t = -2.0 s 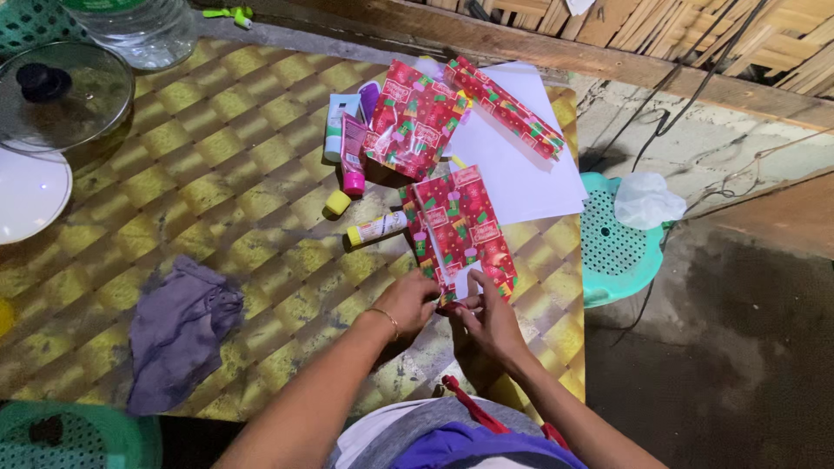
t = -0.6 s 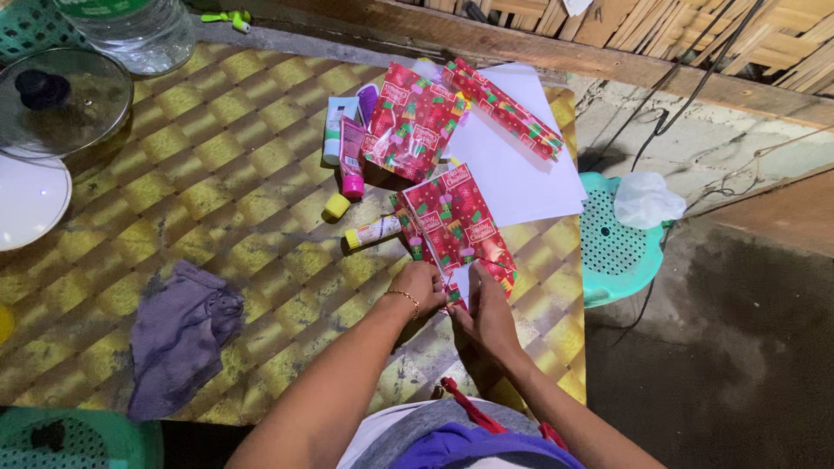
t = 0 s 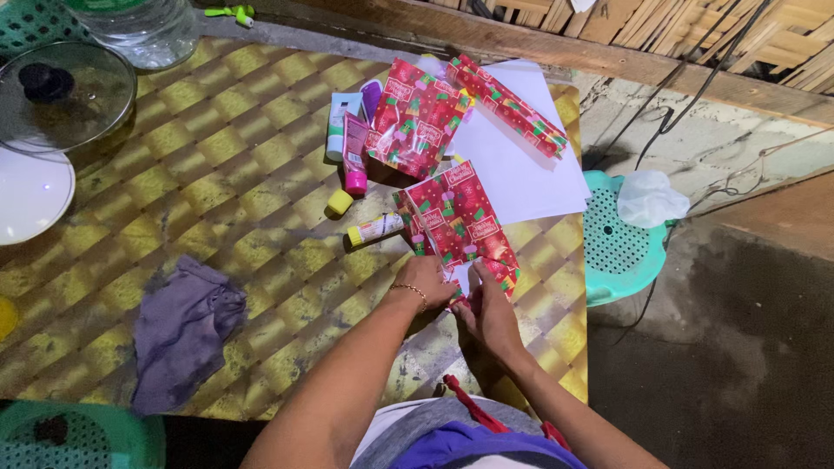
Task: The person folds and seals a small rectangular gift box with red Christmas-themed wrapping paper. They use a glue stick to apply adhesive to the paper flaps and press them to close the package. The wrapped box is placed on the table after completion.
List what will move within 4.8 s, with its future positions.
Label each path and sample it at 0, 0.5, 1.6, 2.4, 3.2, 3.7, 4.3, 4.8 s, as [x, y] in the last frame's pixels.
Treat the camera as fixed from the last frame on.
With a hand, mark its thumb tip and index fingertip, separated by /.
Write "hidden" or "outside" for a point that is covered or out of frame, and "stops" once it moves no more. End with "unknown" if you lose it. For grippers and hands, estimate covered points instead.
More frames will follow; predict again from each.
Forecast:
left hand: [449, 288]/[437, 277] [449, 273]/[438, 274] [440, 305]/[437, 277] stops
right hand: [455, 308]/[478, 264] [455, 307]/[478, 263] [469, 322]/[451, 288] [492, 338]/[485, 303] [496, 278]/[496, 243] [497, 278]/[492, 245] [495, 271]/[495, 258] [493, 271]/[495, 255]

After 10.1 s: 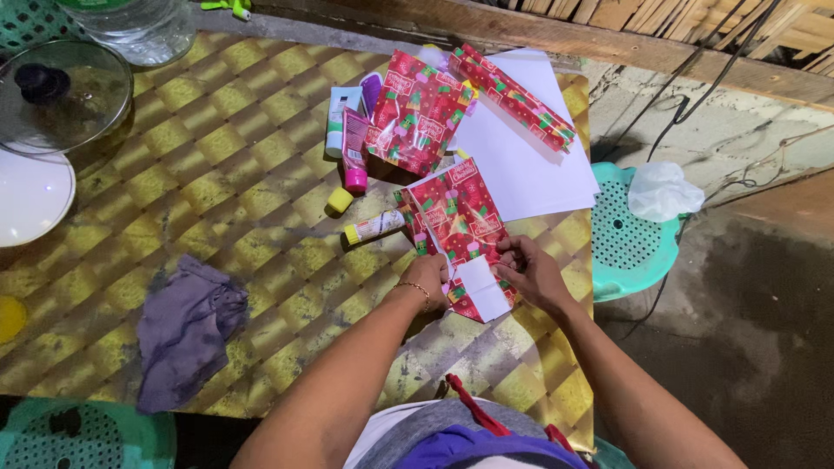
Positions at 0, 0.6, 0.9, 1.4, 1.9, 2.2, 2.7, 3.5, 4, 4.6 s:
left hand: [444, 306]/[440, 280] [445, 306]/[441, 280] [445, 305]/[441, 281] [448, 306]/[443, 279] [460, 279]/[453, 263] [460, 275]/[474, 260] [458, 277]/[475, 255] [469, 264]/[478, 251] stops
right hand: [493, 269]/[499, 250] [493, 270]/[498, 251] [494, 265]/[500, 251] [488, 272]/[501, 249] [498, 261]/[504, 235] [500, 264]/[511, 235] [505, 270]/[507, 241] stops

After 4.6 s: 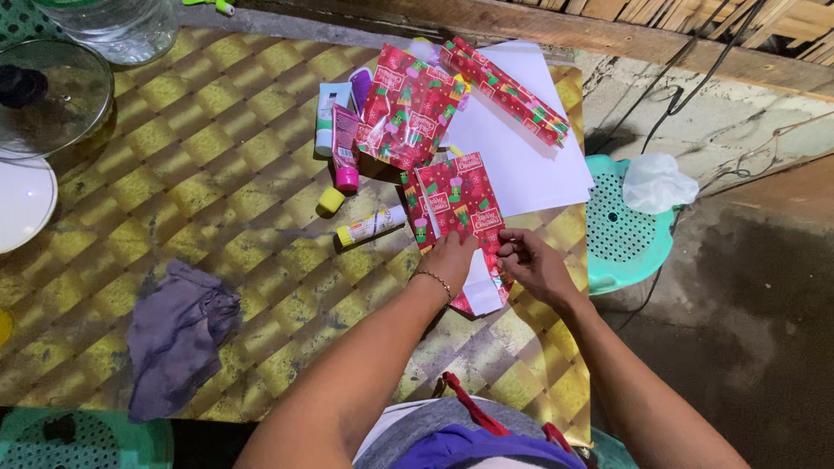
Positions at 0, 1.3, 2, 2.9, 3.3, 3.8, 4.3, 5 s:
folded red Christmas wrapping paper bag: [457, 231] [457, 229] [456, 227] [463, 233] [479, 240] stops
left hand: [460, 261]/[468, 248] [455, 260]/[461, 250] [466, 262]/[457, 257] [454, 290]/[456, 282] [442, 292]/[456, 283] [447, 290]/[460, 263] [440, 289]/[457, 265] [446, 295]/[461, 266]
right hand: [503, 262]/[503, 236] [505, 255]/[513, 232] [512, 253]/[519, 233] [517, 270]/[524, 244] [498, 306]/[503, 270] [498, 292]/[497, 248] [497, 303]/[495, 259] [499, 298]/[500, 259]

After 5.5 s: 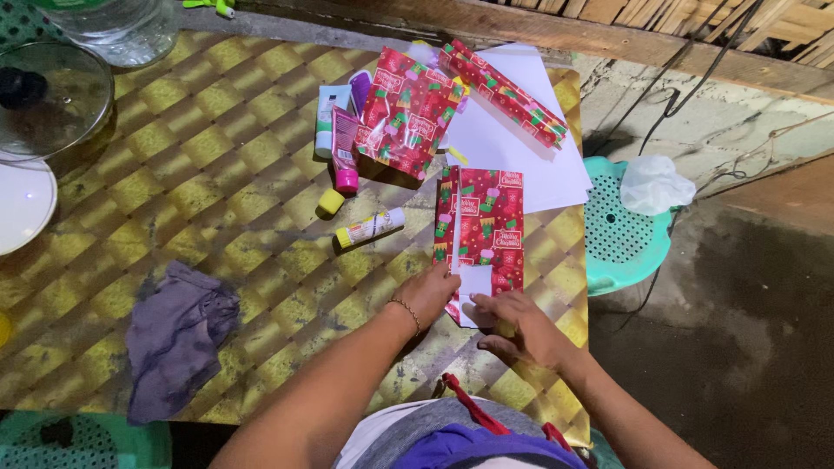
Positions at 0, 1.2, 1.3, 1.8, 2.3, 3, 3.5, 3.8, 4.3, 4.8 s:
white and yellow glue stick: [370, 227] [370, 227] [370, 227] [370, 227] [370, 227] [370, 227] [377, 228] [460, 270] [454, 294] [472, 275]
left hand: [448, 291]/[453, 288] [452, 324]/[452, 295] [452, 317]/[451, 297] [449, 304]/[451, 293] [445, 301]/[442, 292] [448, 312]/[441, 308] [384, 232]/[384, 214] [464, 282]/[466, 270] [468, 276]/[471, 291] [477, 291]/[465, 273]
right hand: [484, 343]/[476, 298] [514, 307]/[501, 281] [509, 305]/[499, 280] [514, 302]/[504, 269] [515, 306]/[514, 279] [504, 314]/[500, 287] [510, 281]/[509, 265] [481, 271]/[479, 252] [484, 280]/[494, 271] [494, 280]/[489, 286]

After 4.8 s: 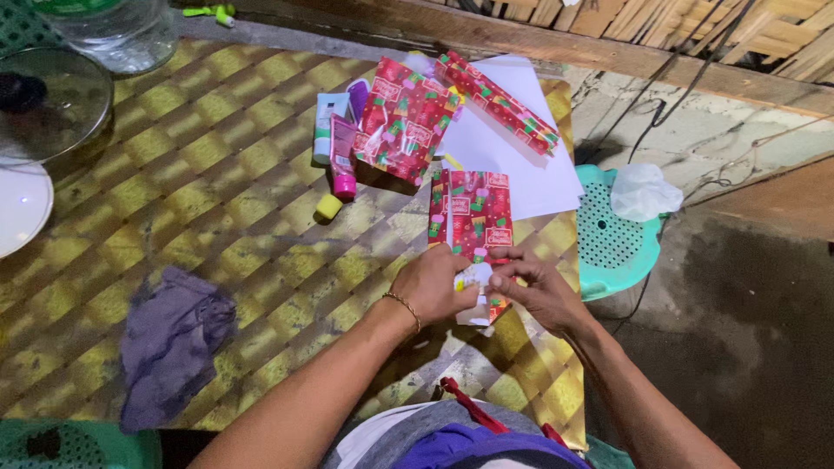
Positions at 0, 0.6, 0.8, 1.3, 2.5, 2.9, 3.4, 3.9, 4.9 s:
white and yellow glue stick: [473, 278] hidden hidden hidden [463, 282] [473, 264] [496, 246] [494, 243] [524, 248]
left hand: [477, 293]/[466, 275] [486, 272]/[489, 267] [482, 273]/[484, 267] [472, 279]/[476, 276] [487, 275]/[477, 282] [479, 282]/[466, 259] [481, 254]/[493, 232] [496, 260]/[486, 248] [532, 268]/[525, 249]
right hand: [494, 283]/[489, 288] [512, 269]/[497, 270] [502, 274]/[492, 273] [494, 277]/[492, 276] [495, 282]/[499, 271] [500, 278]/[496, 269] [508, 252]/[505, 255] [522, 248]/[518, 245] [543, 249]/[543, 241]

